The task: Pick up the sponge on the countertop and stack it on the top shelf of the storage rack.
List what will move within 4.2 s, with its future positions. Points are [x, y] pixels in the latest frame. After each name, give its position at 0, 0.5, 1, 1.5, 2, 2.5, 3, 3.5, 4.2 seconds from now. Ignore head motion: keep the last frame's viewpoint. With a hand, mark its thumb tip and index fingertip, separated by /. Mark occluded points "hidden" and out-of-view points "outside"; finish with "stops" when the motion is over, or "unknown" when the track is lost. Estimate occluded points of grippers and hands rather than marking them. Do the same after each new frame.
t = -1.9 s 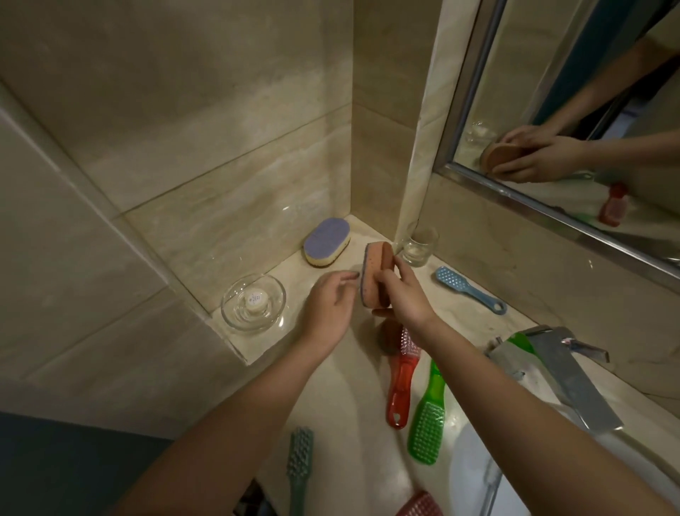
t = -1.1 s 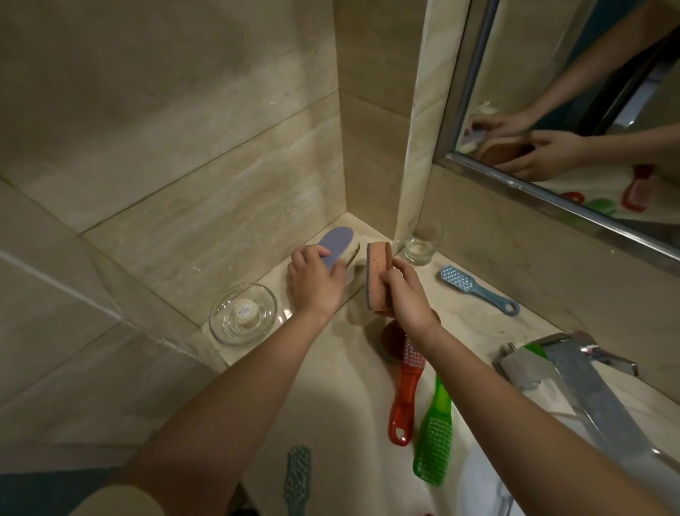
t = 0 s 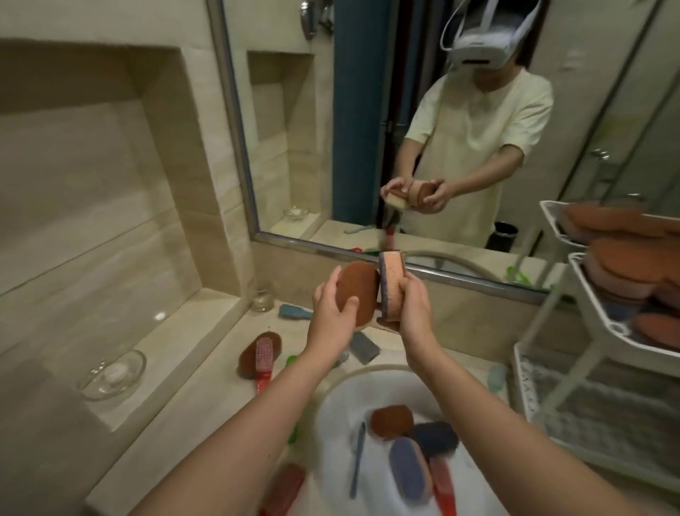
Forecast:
pink oval sponge with brown top: [391, 287] [556, 246] outside outside outside outside outside stops
yellow oval sponge with brown and purple faces: [357, 293] [527, 261] outside outside outside outside outside outside outside
left hand: [353, 294]/[339, 264] [532, 302]/[529, 240] outside outside outside outside outside outside [583, 405]/[592, 369]
right hand: [403, 281]/[395, 271] [595, 239]/[581, 229] outside outside outside outside outside outside [636, 430]/[606, 401]

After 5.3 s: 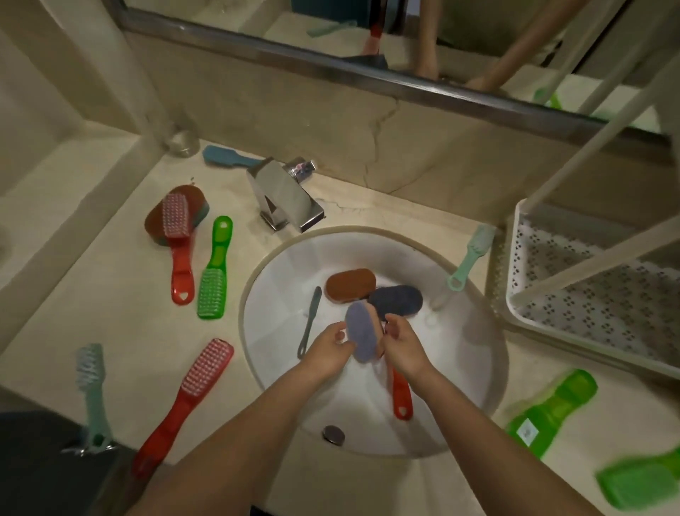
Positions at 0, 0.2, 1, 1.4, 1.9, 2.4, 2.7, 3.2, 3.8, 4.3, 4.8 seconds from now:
pink oval sponge with brown and purple faces: [363, 331] [361, 329] [344, 307] [341, 307] [360, 291] [387, 282] [409, 243] outside outside outside outside
blue oval sponge with brown top: [395, 301] [395, 301] [391, 302] [389, 305] [394, 296] [452, 296] [536, 290] outside hidden outside outside
left hand: [353, 340]/[345, 321] [355, 337]/[350, 320] [348, 301]/[344, 300] [345, 301]/[337, 297] [358, 287]/[360, 291] [378, 290]/[391, 282] [386, 264]/[395, 234] unknown
right hand: [376, 332]/[381, 319] [379, 329]/[380, 318] [382, 315]/[381, 278] [381, 318]/[382, 285] [400, 282]/[395, 263] [481, 261]/[451, 276] [590, 236]/[536, 247] unknown

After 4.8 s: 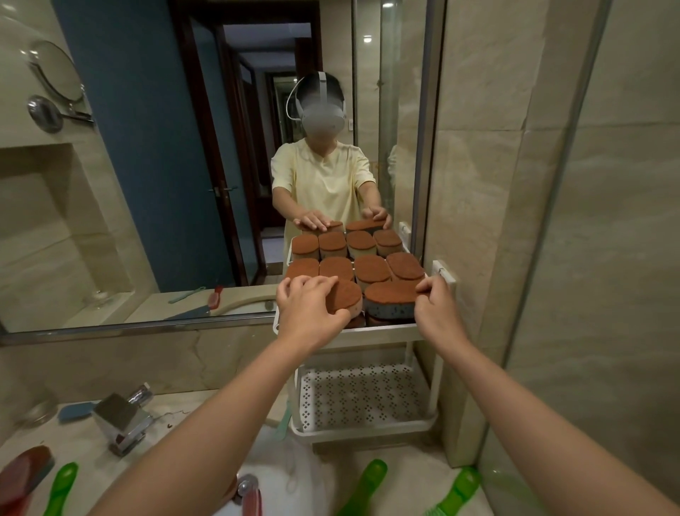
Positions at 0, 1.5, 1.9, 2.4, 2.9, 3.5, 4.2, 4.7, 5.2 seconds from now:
pink oval sponge with brown and purple faces: [338, 297] [325, 306] stops
blue oval sponge with brown top: [23, 473] [23, 473] [23, 473] [23, 473] [20, 475] [23, 441] [72, 481] [149, 508] [169, 511]
left hand: [346, 306]/[338, 274] [158, 385]/[155, 347] [27, 451]/[26, 416] outside outside outside [55, 467]/[43, 457] [137, 489]/[136, 478] [158, 484]/[154, 481]
right hand: [423, 298]/[414, 289] [193, 366]/[168, 339] [69, 423]/[51, 407] [5, 465]/outside [12, 465]/[42, 445] [20, 444]/[28, 424] [72, 469]/[70, 461] [156, 488]/[147, 489] [185, 498]/[197, 469]

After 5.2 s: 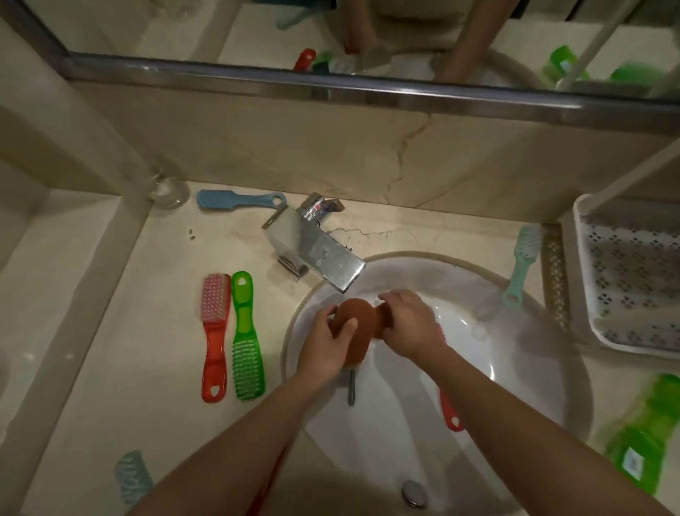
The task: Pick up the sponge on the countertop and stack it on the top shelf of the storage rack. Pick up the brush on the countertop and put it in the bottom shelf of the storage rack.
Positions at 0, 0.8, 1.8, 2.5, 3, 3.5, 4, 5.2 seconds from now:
blue oval sponge with brown top: [354, 331] [352, 333] outside hidden hidden hidden hidden hidden
pink oval sponge with brown top: [387, 318] [399, 312] outside hidden hidden hidden hidden hidden
left hand: [352, 316]/[336, 302] [348, 319]/[332, 306] outside unknown
right hand: [376, 328]/[378, 296] [377, 321]/[409, 313] outside unknown

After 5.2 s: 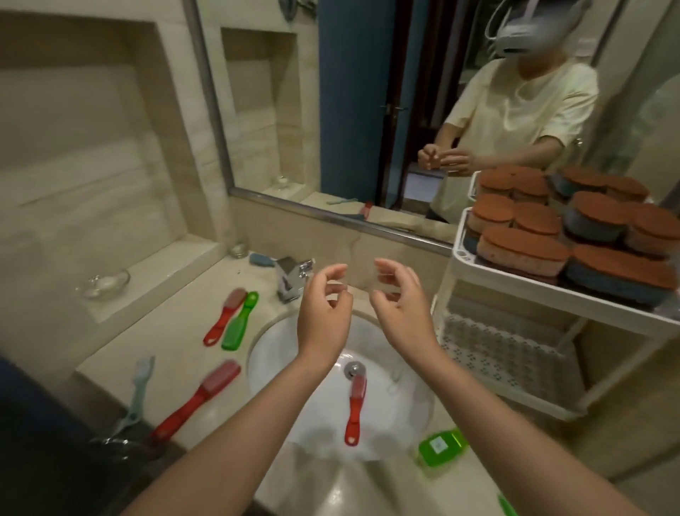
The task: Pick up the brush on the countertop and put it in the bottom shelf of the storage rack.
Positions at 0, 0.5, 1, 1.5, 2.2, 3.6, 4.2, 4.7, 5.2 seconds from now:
red scrub brush: [224, 317] [224, 317] [224, 317] [224, 317] [224, 317] [257, 315] [366, 384] [479, 412] [510, 367]
red scrub brush: [197, 400] [197, 400] [197, 400] [206, 390] [196, 338] [244, 313] [348, 372] [452, 400] [476, 347]
left hand: [344, 291]/[349, 266] [229, 371]/[233, 350] [196, 405]/[192, 379] [222, 382]/[211, 361] [207, 333]/[199, 333] [253, 297]/[255, 302] [361, 355]/[361, 357] [468, 386]/[471, 384] [476, 348]/[472, 320]
right hand: [374, 292]/[371, 259] [266, 364]/[261, 334] [227, 382]/[230, 360] [238, 367]/[233, 360] [237, 309]/[234, 304] [259, 297]/[259, 304] [364, 358]/[366, 366] [479, 400]/[477, 386] [512, 362]/[511, 357]

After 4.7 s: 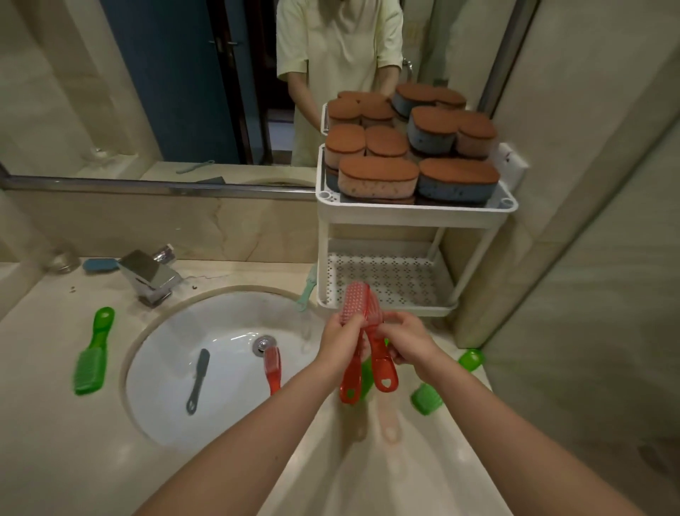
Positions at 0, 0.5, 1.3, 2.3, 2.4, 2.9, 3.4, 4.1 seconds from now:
red scrub brush: [378, 343] [394, 292] [379, 283] [374, 278] [373, 277] [353, 274] stops
red scrub brush: [353, 343] [362, 285] [355, 283] [353, 274] [353, 274] [337, 273] stops
left hand: [363, 324]/[365, 321] [363, 285]/[354, 259] [357, 273]/[360, 265] [371, 292]/[365, 276] [371, 292]/[364, 272] [364, 297]/[347, 275] [353, 326]/[359, 302] [346, 396]/[344, 376]
right hand: [375, 332]/[372, 320] [395, 286]/[393, 282] [376, 273]/[371, 268] [375, 277]/[369, 277] [377, 279]/[366, 272] [364, 284]/[351, 276] [379, 311]/[370, 302] [361, 399]/[343, 377]

